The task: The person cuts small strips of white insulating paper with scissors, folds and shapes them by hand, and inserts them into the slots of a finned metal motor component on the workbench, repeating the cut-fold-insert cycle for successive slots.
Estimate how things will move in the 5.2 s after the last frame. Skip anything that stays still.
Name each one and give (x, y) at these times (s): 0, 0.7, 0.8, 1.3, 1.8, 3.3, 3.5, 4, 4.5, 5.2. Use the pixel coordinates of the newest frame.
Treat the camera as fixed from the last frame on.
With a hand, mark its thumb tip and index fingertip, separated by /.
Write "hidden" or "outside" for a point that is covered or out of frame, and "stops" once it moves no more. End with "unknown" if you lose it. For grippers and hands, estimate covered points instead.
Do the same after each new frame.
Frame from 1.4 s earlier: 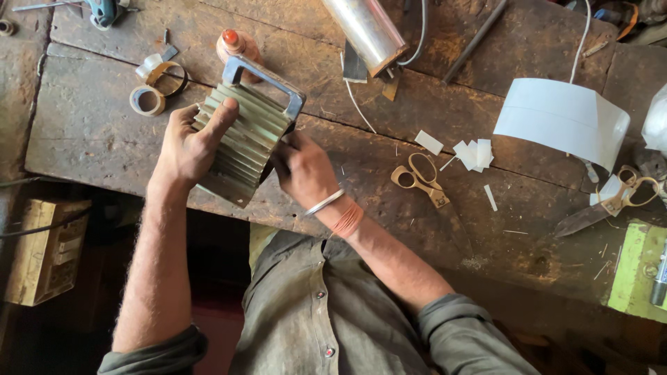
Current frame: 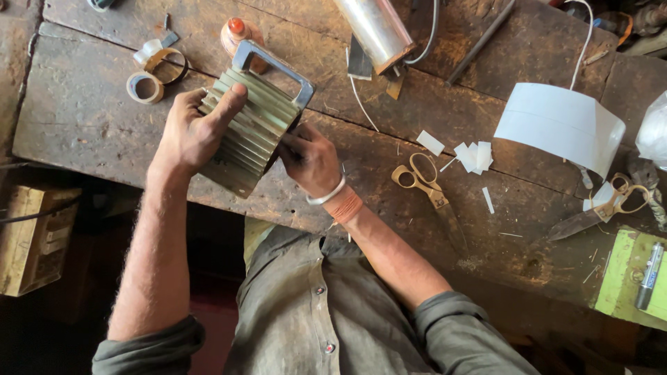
green finned metal motor housing: (251, 125) (250, 121) (251, 121) (250, 124) (246, 132) (234, 135) stops
small white insulating paper strip: hidden hidden hidden hidden hidden (474, 153) (464, 162) (344, 237) (340, 253) (332, 229)
left hand: (242, 92)/(233, 114) (244, 88)/(241, 109) (246, 88)/(238, 112) (242, 95)/(238, 113) (228, 104)/(233, 104) (249, 80)/(223, 58) (312, 172)/(316, 163) (333, 240)/(344, 237) (334, 266)/(336, 250) (326, 245)/(322, 235)
right hand: (279, 145)/(279, 137) (280, 145)/(280, 135) (280, 143)/(280, 134) (275, 157)/(271, 144) (313, 160)/(314, 149) (479, 144)/(484, 142) (467, 161)/(462, 159) (355, 240)/(350, 231) (346, 258)/(347, 253) (339, 235)/(341, 228)

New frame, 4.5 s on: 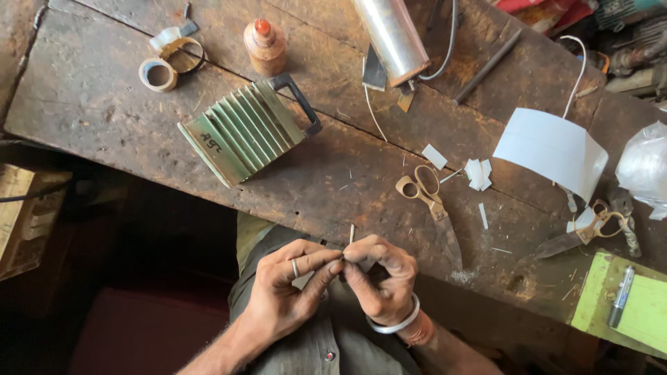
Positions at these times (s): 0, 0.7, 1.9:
small white insulating paper strip: (343, 257) (334, 233) hidden
left hand: (336, 270)/(340, 255) (327, 248)/(323, 238) (309, 247)/(307, 249)
right hand: (348, 263)/(350, 258) (339, 240)/(342, 233) (324, 244)/(324, 250)

